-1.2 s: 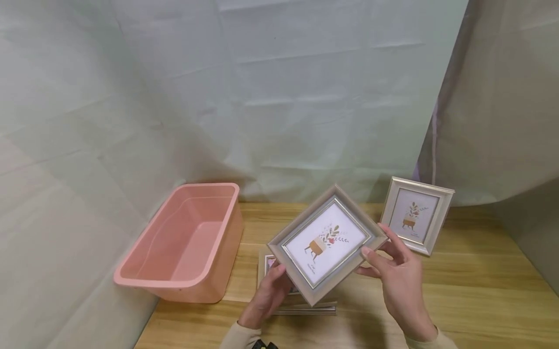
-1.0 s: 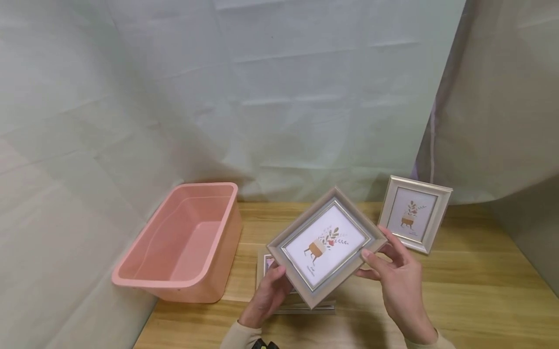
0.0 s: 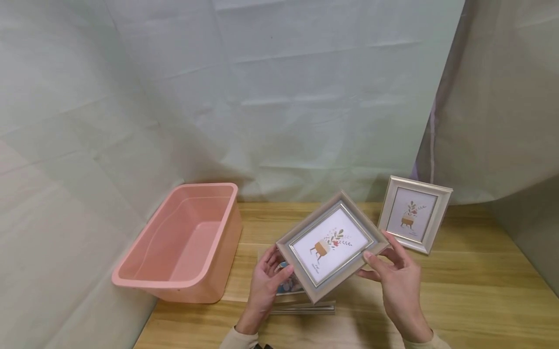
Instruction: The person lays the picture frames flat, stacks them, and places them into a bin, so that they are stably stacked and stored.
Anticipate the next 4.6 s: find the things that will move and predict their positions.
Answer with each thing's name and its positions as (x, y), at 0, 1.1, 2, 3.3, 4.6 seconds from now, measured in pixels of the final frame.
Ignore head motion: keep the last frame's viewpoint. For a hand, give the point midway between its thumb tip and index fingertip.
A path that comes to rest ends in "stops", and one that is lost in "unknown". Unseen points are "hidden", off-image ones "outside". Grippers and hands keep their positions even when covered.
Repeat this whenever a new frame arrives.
grey picture frame with deer print: (331, 245) (312, 252) (298, 260) (292, 265) (293, 267)
left hand: (278, 255) (265, 261) (256, 273) (252, 276) (253, 272)
right hand: (364, 242) (342, 260) (324, 274) (318, 280) (324, 277)

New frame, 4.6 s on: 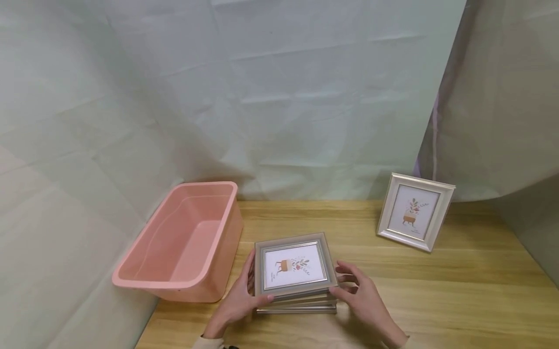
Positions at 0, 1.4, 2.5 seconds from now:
right hand: (325, 276) (445, 200) unknown

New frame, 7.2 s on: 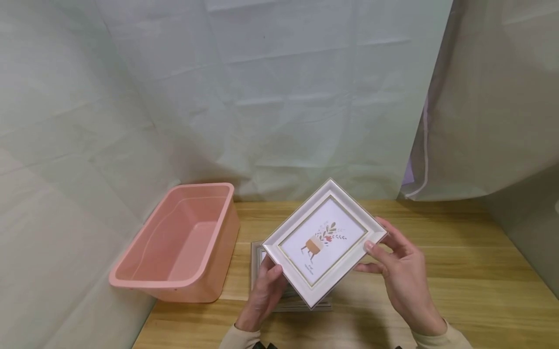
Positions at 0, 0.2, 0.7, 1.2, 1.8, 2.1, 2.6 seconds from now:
white picture frame with deer print: (324, 241) (324, 241) (326, 240) (326, 241) (320, 245) (320, 244) (307, 247)
left hand: (275, 250) (273, 250) (273, 252) (269, 254) (264, 257) (267, 255) (263, 268)
right hand: (360, 231) (360, 231) (360, 233) (359, 233) (354, 243) (349, 244) (335, 254)

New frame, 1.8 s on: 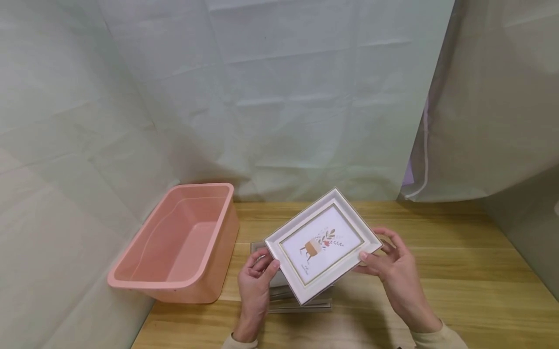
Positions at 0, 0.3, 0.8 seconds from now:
white picture frame with deer print: (321, 245) (322, 244) (308, 247)
right hand: (356, 243) (351, 244) (336, 255)

